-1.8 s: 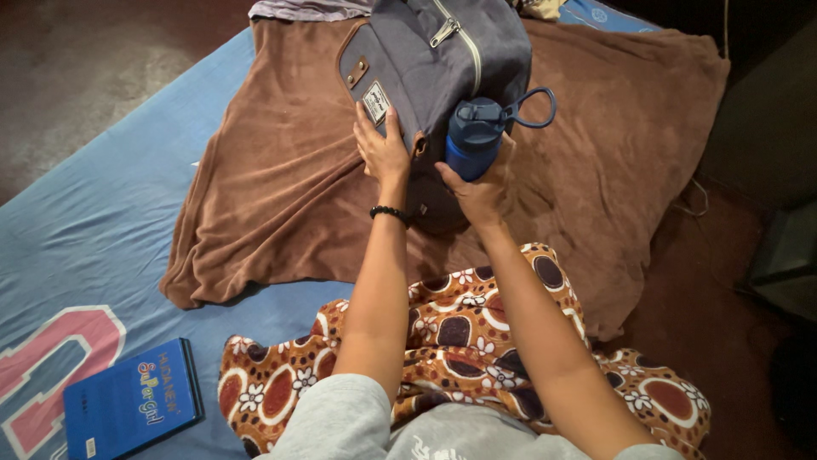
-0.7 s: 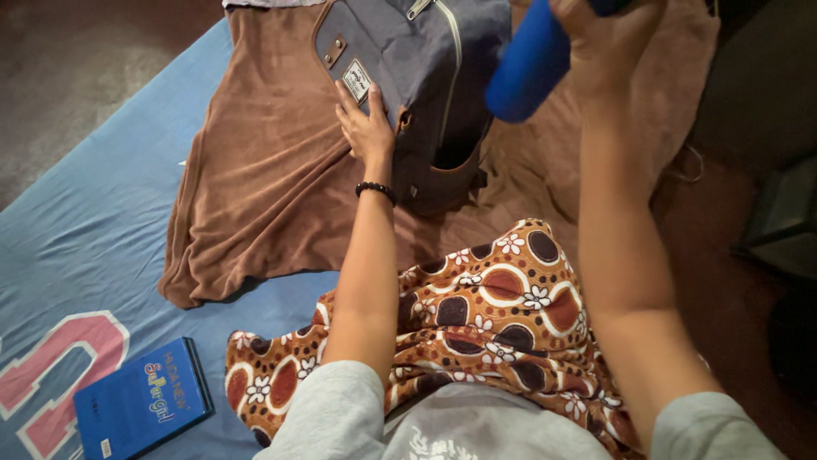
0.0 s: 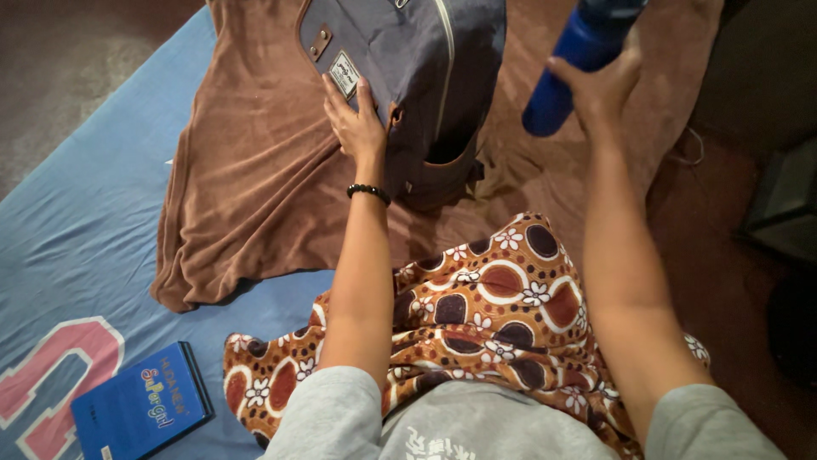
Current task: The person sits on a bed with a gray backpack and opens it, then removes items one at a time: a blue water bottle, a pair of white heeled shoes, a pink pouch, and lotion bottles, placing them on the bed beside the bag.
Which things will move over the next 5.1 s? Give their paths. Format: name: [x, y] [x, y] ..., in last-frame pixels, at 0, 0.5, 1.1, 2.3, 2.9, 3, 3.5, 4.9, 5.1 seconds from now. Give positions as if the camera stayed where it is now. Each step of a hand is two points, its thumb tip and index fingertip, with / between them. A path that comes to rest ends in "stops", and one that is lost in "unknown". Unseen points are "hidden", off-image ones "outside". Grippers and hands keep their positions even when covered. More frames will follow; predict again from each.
blue water bottle: [578, 61] [580, 105] [580, 99] [581, 92] stops
left hand: [362, 80]/[322, 74] [362, 82]/[322, 75] [361, 85]/[324, 78] [362, 83]/[324, 74] [362, 83]/[324, 75] [362, 83]/[324, 75] [364, 78]/[326, 42] outside outside
right hand: [550, 62]/[598, 26] [554, 106]/[602, 87] [550, 109]/[609, 83] [555, 108]/[605, 80] [553, 108]/[597, 88] [553, 108]/[598, 87] [572, 108]/[612, 110] [447, 38]/[457, 32] [454, 75]/[464, 70]

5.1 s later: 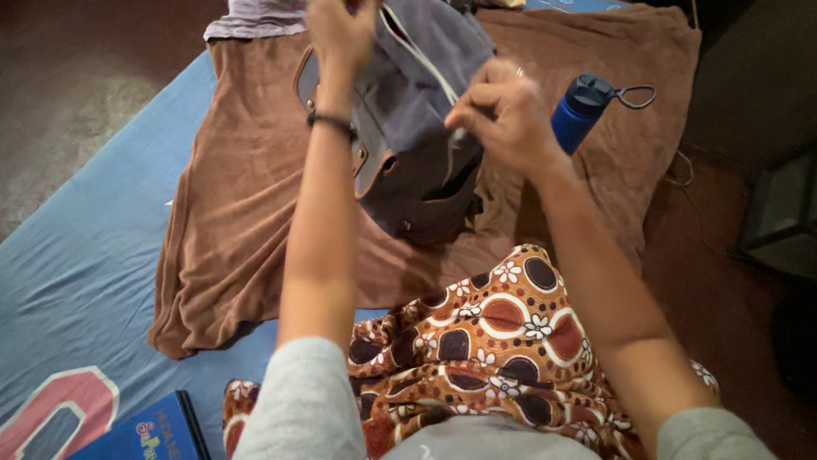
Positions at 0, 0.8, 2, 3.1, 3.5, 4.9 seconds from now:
gray cup-shaped bottle base cover: hidden hidden hidden [401, 26] [478, 38] [465, 218]
left hand: outside [398, 104]/[388, 98] [371, 88]/[355, 34] [391, 97]/[369, 48] [389, 84]/[376, 57] [431, 198]/[468, 194]
right hand: [448, 119]/[457, 113] [449, 72]/[439, 72] [439, 74]/[456, 1] [402, 54]/[421, 29] [494, 31]/[484, 10] [560, 120]/[596, 103]

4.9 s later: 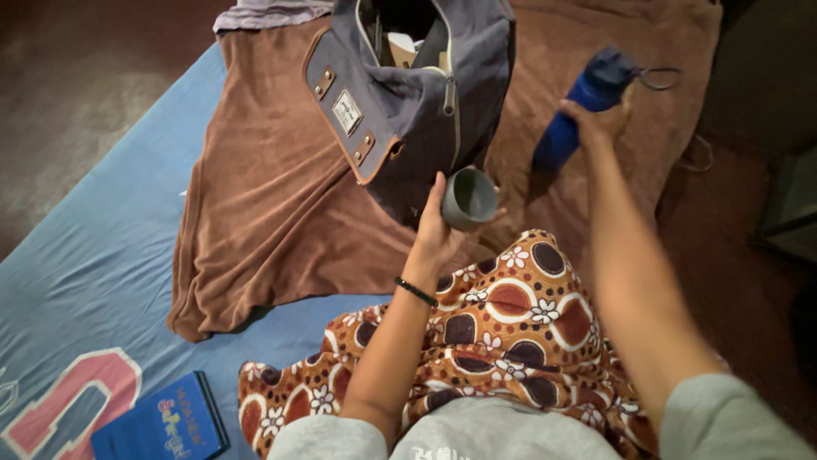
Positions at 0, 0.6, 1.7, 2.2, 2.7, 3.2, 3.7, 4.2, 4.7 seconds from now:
blue water bottle: [583, 107] [595, 121] [594, 163] [626, 147] [585, 125] [515, 163] [560, 157] [500, 144] [555, 140]
gray cup-shaped bottle base cover: [470, 198] [468, 191] [482, 219] [512, 194] [469, 160] [446, 157] [457, 166] [448, 180] [455, 170]
left hand: [436, 177]/[473, 174] [440, 159]/[482, 153] [460, 176]/[507, 187] [490, 193]/[467, 163] [459, 191]/[460, 188] [470, 196]/[466, 201] [441, 204]/[450, 193] [449, 205]/[456, 206] [453, 206]/[458, 199]
right hand: [566, 99]/[604, 80] [631, 106]/[604, 74] [590, 184]/[607, 119] [635, 132]/[679, 123] [566, 136]/[599, 106] [475, 176]/[518, 143] [539, 158]/[581, 143] [460, 167]/[494, 148] [548, 124]/[583, 120]

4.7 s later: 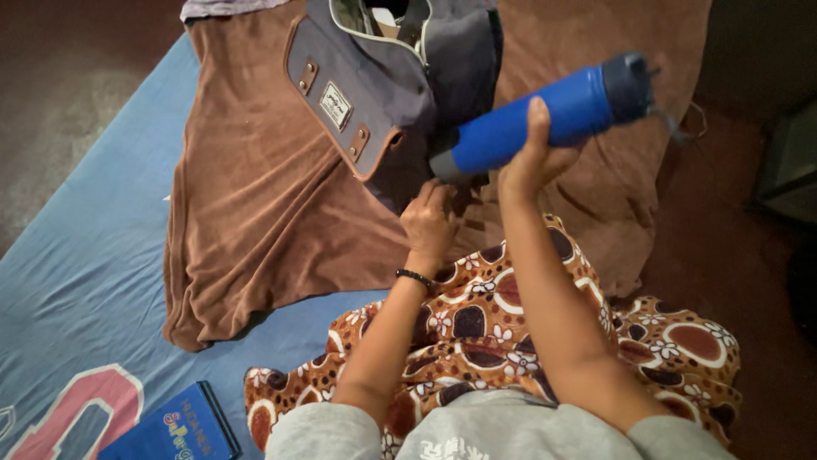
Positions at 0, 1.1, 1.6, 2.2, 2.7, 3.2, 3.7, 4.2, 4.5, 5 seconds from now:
gray backpack: [393, 87] [391, 72] [409, 86] [389, 85] [389, 90] [382, 87] [386, 90] [377, 88] [373, 88] [381, 84]
blue water bottle: [546, 119] [498, 95] [496, 89] [478, 83] [462, 96] [477, 94] [483, 99] [456, 106] [453, 106] [463, 106]
gray cup-shaped bottle base cover: [444, 158] hidden [452, 164] hidden hidden [455, 175] [453, 178] [448, 178] hidden hidden
left hand: [446, 194]/[450, 187] [451, 149]/[443, 158] [436, 29]/[418, 33] [437, 6]/[423, 21] outside/[414, 14] [432, 164]/[422, 172] [463, 182]/[465, 189] [451, 182]/[455, 188] [446, 180]/[451, 187] [452, 176]/[459, 191]
right hand: [537, 101]/[575, 93] [452, 139]/[507, 87] [460, 121]/[492, 75] [441, 118]/[473, 78] [430, 137]/[444, 90] [466, 114]/[485, 58] [461, 126]/[458, 72] [433, 136]/[444, 93] [427, 137]/[443, 100] [475, 173]/[475, 123]

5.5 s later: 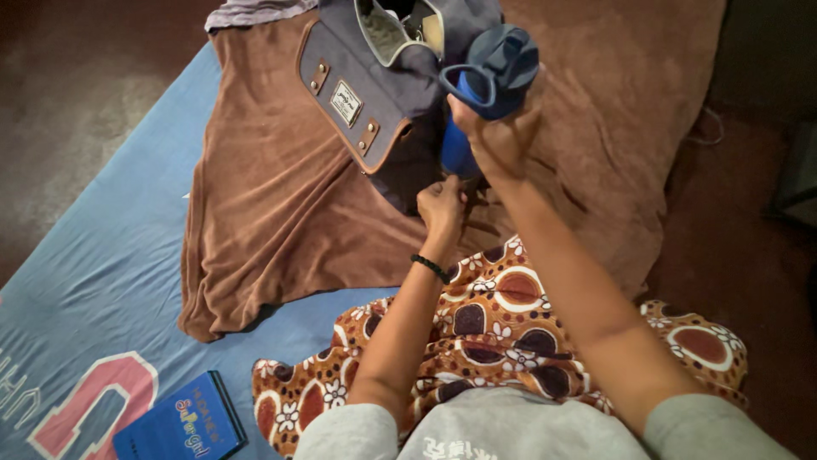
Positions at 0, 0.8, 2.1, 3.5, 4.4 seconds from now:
blue water bottle: [485, 97] [487, 108] [476, 109] [487, 118] [478, 114]
left hand: [455, 178]/[462, 193] [455, 17]/[452, 15] [451, 11]/[444, 38] [456, 12]/[464, 24] [453, 10]/[463, 17]
right hand: [441, 119]/[478, 69] [477, 150]/[475, 76] [468, 138]/[471, 66] [454, 121]/[521, 90] [453, 128]/[505, 68]

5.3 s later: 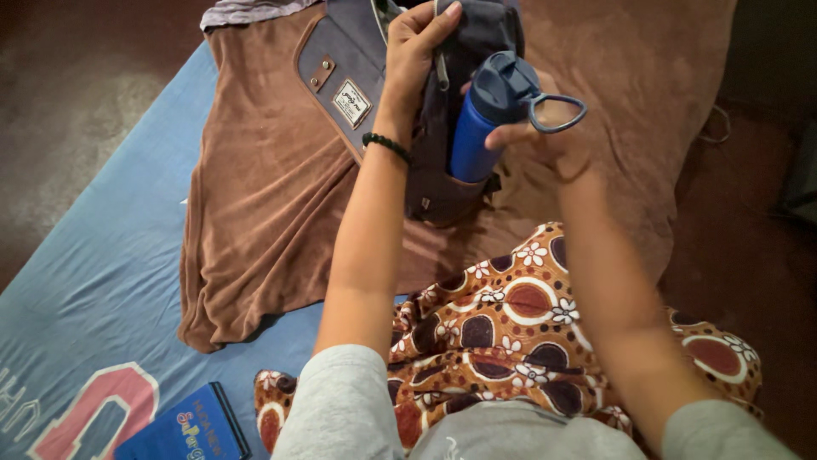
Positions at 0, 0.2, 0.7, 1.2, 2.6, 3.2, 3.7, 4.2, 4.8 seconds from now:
gray backpack: [408, 92] [409, 90] [408, 91] [412, 91] [401, 96] [416, 71] [418, 82] [413, 95] [423, 88]
blue water bottle: [488, 118] [485, 119] [487, 117] [486, 117] [467, 123] [500, 104] [543, 49] stops
left hand: [453, 6]/[466, 13] [455, 10]/[468, 14] [455, 9]/[465, 15] [472, 9]/[458, 34] outside [325, 31]/[325, 55] [326, 66]/[301, 69] [309, 6]/outside [333, 10]/outside
right hand: [484, 147]/[480, 86] [468, 146]/[479, 86] [463, 145]/[489, 75] [444, 121]/[505, 74] [437, 185]/[503, 152] [464, 167]/[505, 124] [523, 109]/[528, 80] [403, 13]/outside outside

